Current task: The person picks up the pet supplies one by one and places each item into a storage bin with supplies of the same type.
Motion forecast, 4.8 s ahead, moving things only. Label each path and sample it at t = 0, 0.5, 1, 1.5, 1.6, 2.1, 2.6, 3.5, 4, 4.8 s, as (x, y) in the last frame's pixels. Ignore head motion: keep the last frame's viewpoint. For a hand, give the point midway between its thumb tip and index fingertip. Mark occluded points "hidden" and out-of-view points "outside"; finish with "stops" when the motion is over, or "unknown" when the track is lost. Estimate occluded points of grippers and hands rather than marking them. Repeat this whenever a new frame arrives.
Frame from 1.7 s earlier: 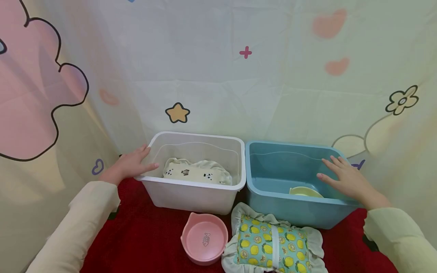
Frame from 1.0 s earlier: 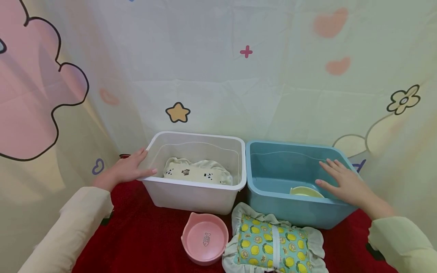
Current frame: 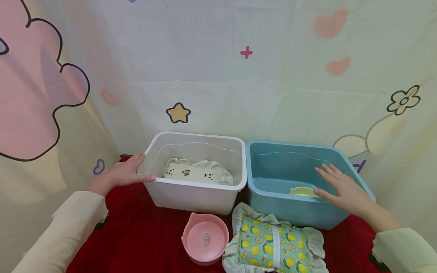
right hand: (310, 177) (306, 182) (299, 190) (295, 196) (295, 197) (291, 203) (292, 206) (287, 219) (284, 225) (282, 228)

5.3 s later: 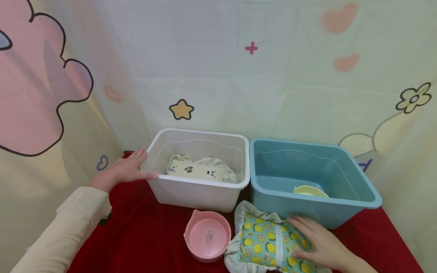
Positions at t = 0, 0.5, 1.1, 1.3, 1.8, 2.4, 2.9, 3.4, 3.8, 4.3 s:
right hand: (286, 229) (286, 231) (285, 233) (285, 233) (284, 235) stops

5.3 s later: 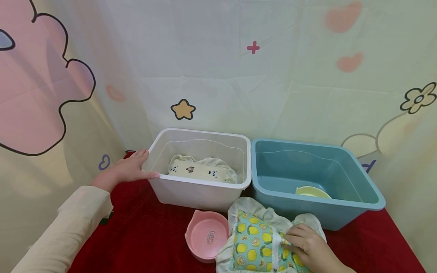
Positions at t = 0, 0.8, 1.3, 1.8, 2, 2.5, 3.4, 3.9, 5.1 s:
lemon-print pillow with white ruffles: (274, 247) (270, 250) (268, 250) (265, 246) (264, 245) (262, 234) (258, 216) (254, 202) (244, 185)
right hand: (280, 237) (273, 237) (271, 236) (270, 233) (269, 231) (269, 222) (266, 203) (261, 191) (252, 176)

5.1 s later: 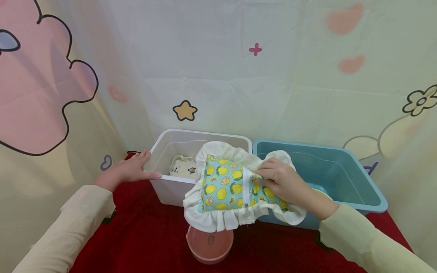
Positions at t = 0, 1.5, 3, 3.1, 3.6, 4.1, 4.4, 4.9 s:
lemon-print pillow with white ruffles: (245, 187) (236, 166) (226, 154) (225, 153) (222, 153) (218, 153) (215, 152) (212, 153)
right hand: (254, 177) (246, 161) (236, 149) (236, 149) (233, 148) (229, 148) (226, 148) (223, 148)

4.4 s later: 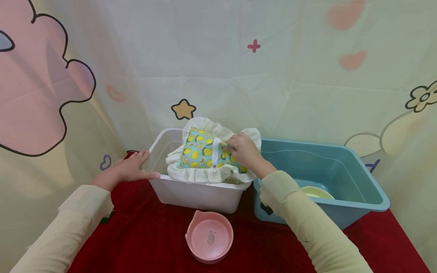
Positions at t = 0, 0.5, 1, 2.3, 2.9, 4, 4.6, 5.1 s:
lemon-print pillow with white ruffles: (214, 152) (211, 153) (208, 156) (203, 163) (202, 166) (202, 171) stops
right hand: (225, 147) (222, 147) (219, 149) (213, 156) (211, 161) (211, 166) stops

